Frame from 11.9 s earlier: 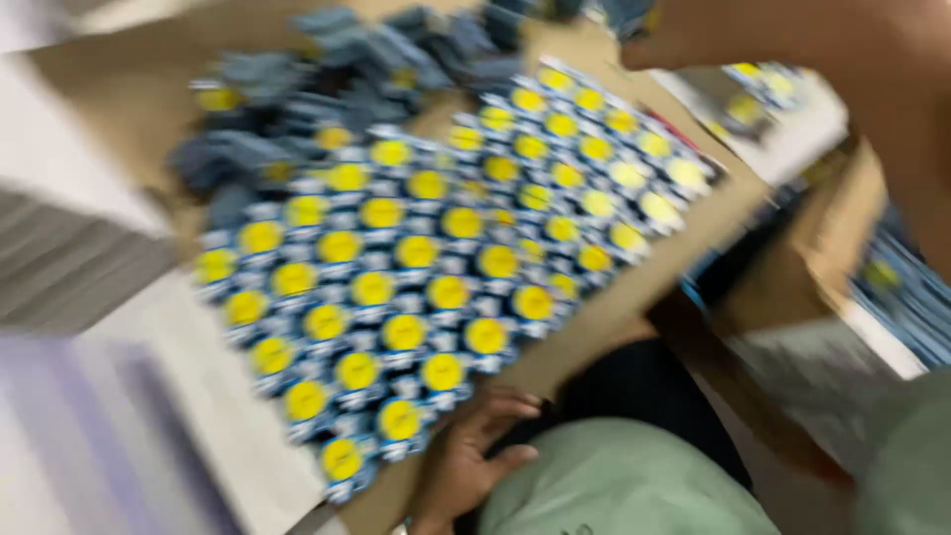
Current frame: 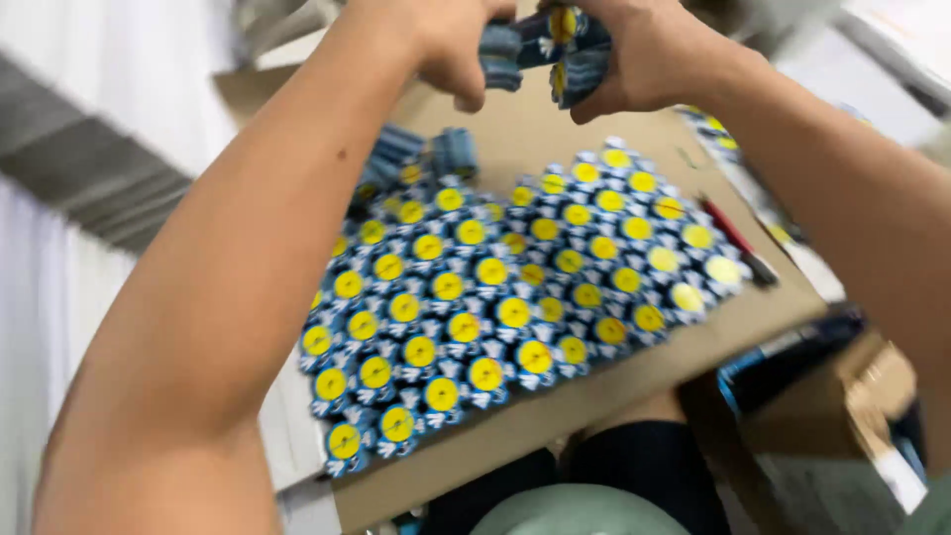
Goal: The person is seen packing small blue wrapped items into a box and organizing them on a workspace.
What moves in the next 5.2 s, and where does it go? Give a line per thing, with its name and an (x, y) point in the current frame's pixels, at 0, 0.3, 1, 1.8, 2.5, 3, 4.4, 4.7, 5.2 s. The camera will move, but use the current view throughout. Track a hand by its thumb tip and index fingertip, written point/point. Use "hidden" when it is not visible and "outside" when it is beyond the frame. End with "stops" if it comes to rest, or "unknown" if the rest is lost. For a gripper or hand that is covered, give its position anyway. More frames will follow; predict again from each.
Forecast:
bunch of blue cutout bundles: (542, 53) (833, 146) outside hidden hidden hidden hidden hidden hidden
blue cutout bundle with yellow face: (453, 152) (453, 152) (453, 152) (453, 152) (453, 152) (412, 134) (420, 125) (434, 93) (687, 49)
blue cutout bundle with yellow face: hidden hidden hidden (314, 125) (314, 125) (315, 107) (318, 111) (312, 106) (339, 111)
left hand: (466, 97)/(498, 24) (769, 212)/(846, 118) outside (358, 79)/(311, 51) (341, 171)/(312, 76) (339, 170)/(311, 94) (332, 161)/(314, 81) (328, 144)/(302, 79) (325, 128)/(301, 68)

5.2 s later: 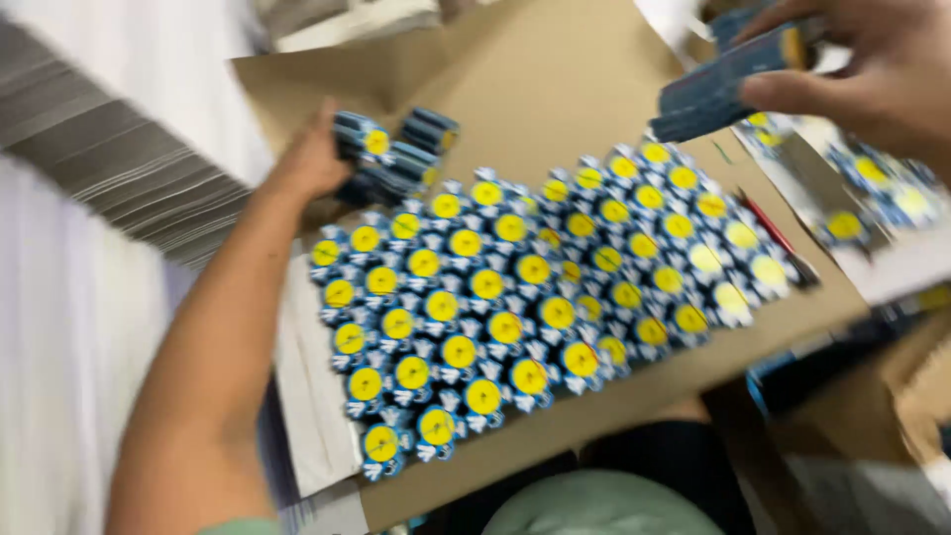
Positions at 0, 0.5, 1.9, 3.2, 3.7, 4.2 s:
blue cutout bundle with yellow face: (728, 83) outside hidden hidden hidden hidden
stack of blue cutout bundles: (425, 137) (425, 137) (425, 137) (446, 72) (852, 250) outside
blue cutout bundle with yellow face: (369, 187) (369, 187) (369, 187) (393, 166) (381, 128) (742, 106)
right hand: (750, 96)/(763, 45) outside (670, 97)/(648, 46) (466, 132)/(422, 58) unknown

